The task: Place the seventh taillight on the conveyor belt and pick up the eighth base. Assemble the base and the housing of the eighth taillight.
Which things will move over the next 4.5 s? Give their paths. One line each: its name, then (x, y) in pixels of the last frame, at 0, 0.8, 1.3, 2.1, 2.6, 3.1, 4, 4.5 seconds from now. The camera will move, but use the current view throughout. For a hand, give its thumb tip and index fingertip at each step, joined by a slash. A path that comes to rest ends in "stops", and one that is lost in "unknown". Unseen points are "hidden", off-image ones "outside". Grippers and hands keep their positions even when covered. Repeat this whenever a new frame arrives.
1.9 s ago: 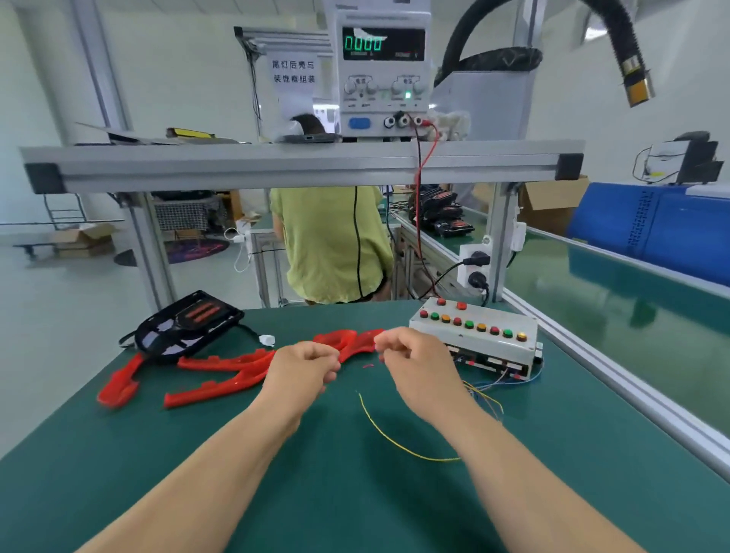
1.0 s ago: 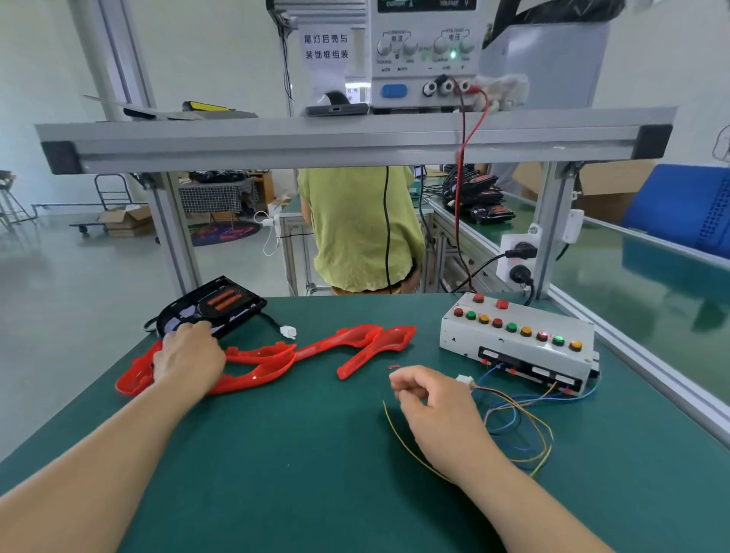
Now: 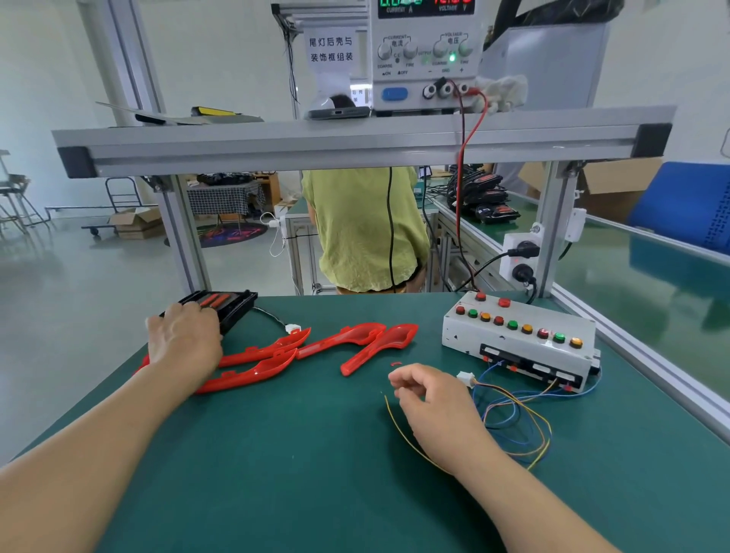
black taillight base with cable: (217, 309) (319, 364) (347, 391) (340, 394) (358, 380) (392, 409) (400, 402) (402, 407)
red curved housing piece: (381, 344) (381, 344) (381, 344) (381, 344) (381, 344) (381, 344) (390, 341) (363, 339)
left hand: (213, 330)/(208, 328) (375, 385)/(369, 378) (310, 322)/(302, 345) (184, 315)/(199, 304) (222, 304)/(240, 294) (312, 387)/(326, 391) (353, 359)/(357, 352) (330, 331)/(352, 334)
right hand: (406, 387)/(386, 378) (380, 375)/(368, 409) (393, 380)/(366, 403) (397, 369)/(390, 400) (422, 350)/(390, 353) (434, 344)/(432, 380) (439, 371)/(461, 401) (481, 408)/(466, 425)

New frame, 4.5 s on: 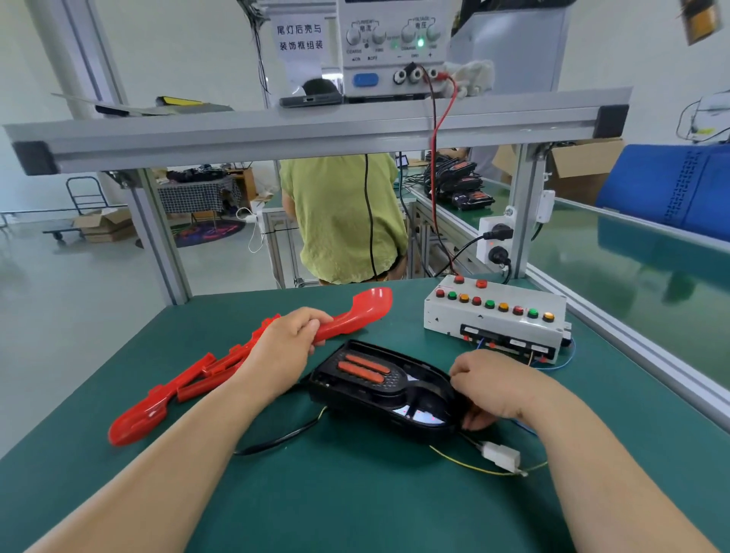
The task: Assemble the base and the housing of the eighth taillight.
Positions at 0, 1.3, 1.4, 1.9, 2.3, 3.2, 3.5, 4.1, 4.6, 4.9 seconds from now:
black taillight base with cable: (388, 388) (390, 365) (391, 366) (393, 367) (392, 367) (404, 347) (402, 348) (399, 353) stops
red curved housing piece: (346, 319) (399, 388) (400, 391) (405, 394) (402, 393) (400, 376) (399, 376) (397, 381) (393, 385) (392, 386)
left hand: (314, 320)/(336, 322) (361, 398)/(377, 380) (365, 406)/(379, 383) (374, 412)/(384, 389) (368, 408)/(381, 386) (338, 357)/(342, 380) (338, 360)/(356, 376) (343, 364)/(359, 382) (341, 373)/(354, 383) (343, 373)/(356, 383)
right hand: (463, 384)/(450, 401) (437, 331)/(410, 341) (438, 331)/(409, 341) (440, 329)/(411, 341) (417, 360)/(404, 338) (434, 361)/(427, 330) (428, 363)/(423, 328) (425, 362)/(419, 331) (423, 370)/(412, 333) (422, 370)/(412, 332)

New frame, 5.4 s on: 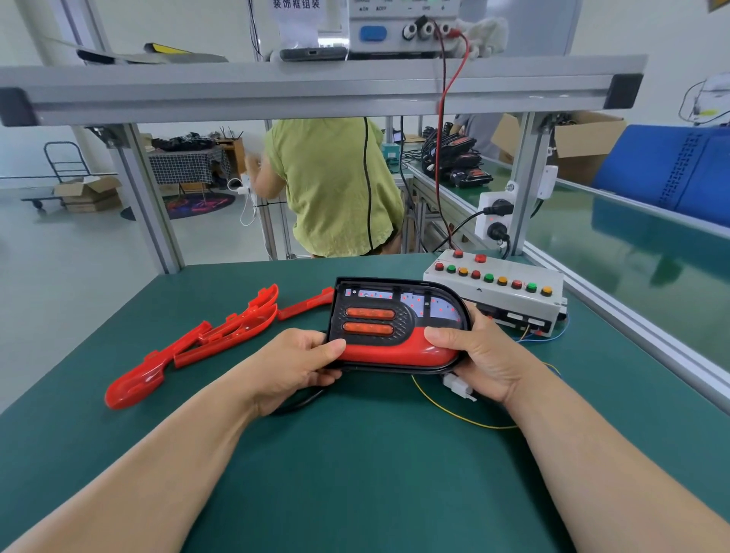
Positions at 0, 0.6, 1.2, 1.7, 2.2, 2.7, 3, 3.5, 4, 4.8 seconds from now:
black taillight base with cable: (397, 324) (395, 320) (398, 320) (396, 325) (393, 328) (388, 340) (386, 343) (384, 353) stops
red curved housing piece: (397, 353) (395, 350) (398, 351) (395, 352) (395, 355) (393, 366) (392, 369) (394, 378) stops
red curved housing piece: (229, 341) (229, 341) (229, 341) (229, 341) (242, 331) (242, 326) (252, 305) (274, 292) (332, 268) (384, 307)
left hand: (344, 344)/(354, 356) (340, 342)/(343, 355) (351, 347)/(350, 352) (337, 334)/(332, 338) (232, 329)/(231, 321) (230, 325)/(236, 332) (239, 304)/(243, 307) (266, 289)/(269, 308) (302, 302)/(310, 279) (332, 313)/(352, 296)
right hand: (422, 340)/(415, 302) (421, 337)/(417, 297) (423, 336)/(419, 296) (423, 334)/(416, 303) (425, 326)/(411, 303) (423, 321)/(403, 308) (426, 306)/(399, 306) (423, 302)/(394, 315) (429, 294)/(397, 309) (448, 284)/(405, 304)

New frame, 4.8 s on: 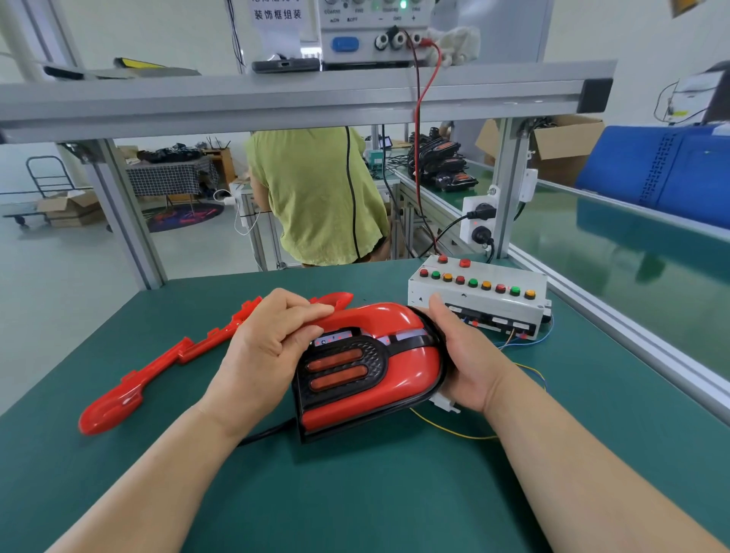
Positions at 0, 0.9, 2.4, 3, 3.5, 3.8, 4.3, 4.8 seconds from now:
left hand: (313, 326)/(333, 307) (317, 328)/(335, 310) (324, 335)/(343, 319) (320, 337)/(338, 320) (322, 339)/(342, 319) (321, 337)/(343, 320) (322, 337)/(342, 320) (328, 337)/(345, 322)
right hand: (431, 291)/(388, 313) (424, 299)/(389, 311) (409, 299)/(383, 322) (417, 301)/(392, 321) (392, 322)/(383, 320) (393, 324)/(382, 323) (397, 311)/(381, 323) (389, 328)/(384, 324)

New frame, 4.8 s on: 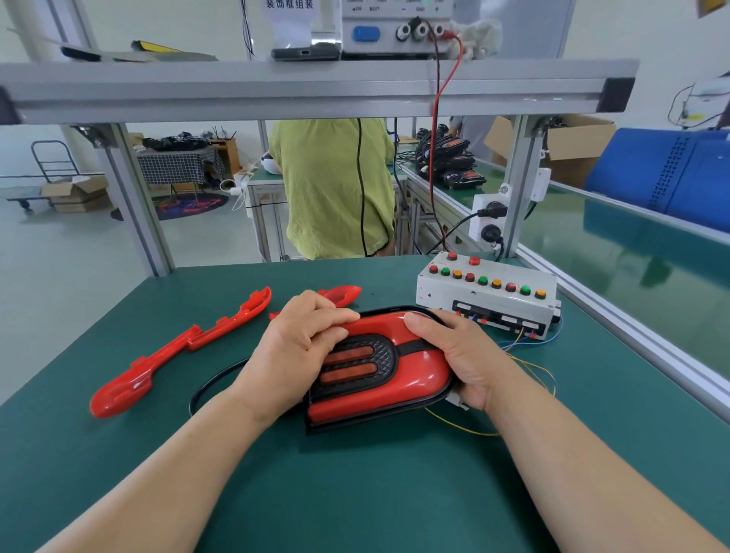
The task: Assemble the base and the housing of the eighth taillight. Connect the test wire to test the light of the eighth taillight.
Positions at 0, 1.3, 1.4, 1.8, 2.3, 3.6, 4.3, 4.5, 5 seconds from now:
black taillight base with cable: (376, 365) (383, 359) (380, 357) (380, 358) (378, 355) (350, 340) (369, 391) (371, 387) (376, 383)
red curved housing piece: (387, 391) (390, 387) (388, 385) (388, 386) (385, 384) (358, 364) (366, 419) (367, 411) (376, 388)
red curved housing piece: (375, 326) (376, 321) (374, 320) (374, 320) (372, 317) (349, 304) (387, 357) stops
left hand: (339, 329)/(357, 315) (331, 313)/(355, 322) (329, 310)/(355, 321) (330, 313)/(353, 325) (329, 313)/(346, 319) (298, 294)/(324, 311) (346, 324)/(337, 357) (330, 306)/(331, 332) (354, 298)/(367, 304)
right hand: (402, 322)/(395, 319) (410, 320)/(404, 318) (411, 319)/(403, 317) (409, 321)/(401, 318) (408, 316)/(399, 313) (419, 395)/(427, 375) (443, 327)/(434, 320) (432, 327)/(425, 316) (410, 304)/(411, 314)

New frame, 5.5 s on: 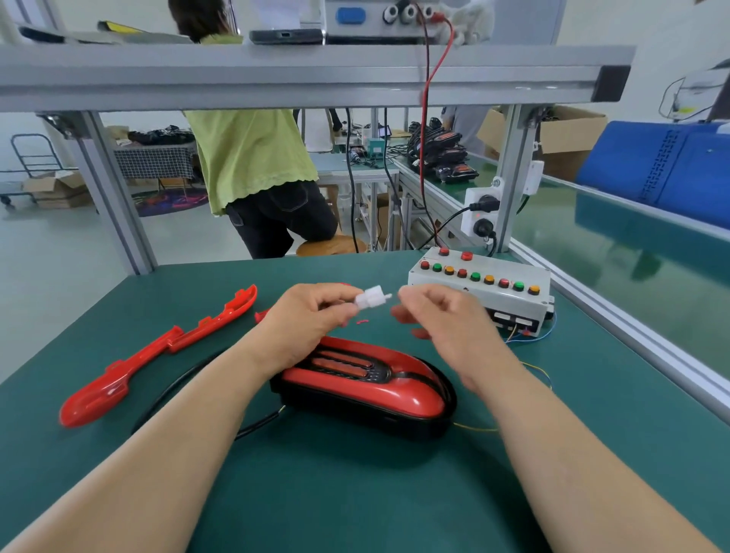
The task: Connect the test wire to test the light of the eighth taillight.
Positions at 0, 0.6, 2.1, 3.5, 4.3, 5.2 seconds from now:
test wires with white connector: (534, 374) (461, 353) (422, 320) stops
left hand: (353, 306)/(372, 299) (325, 304)/(343, 288) (376, 320)/(386, 306) (371, 324)/(385, 324) (369, 322)/(378, 309) (372, 325)/(381, 315)
right hand: (399, 292)/(394, 304) (450, 331)/(449, 335) (404, 320)/(401, 309) (395, 333)/(388, 315) (397, 321)/(394, 316) (396, 326)/(394, 321)

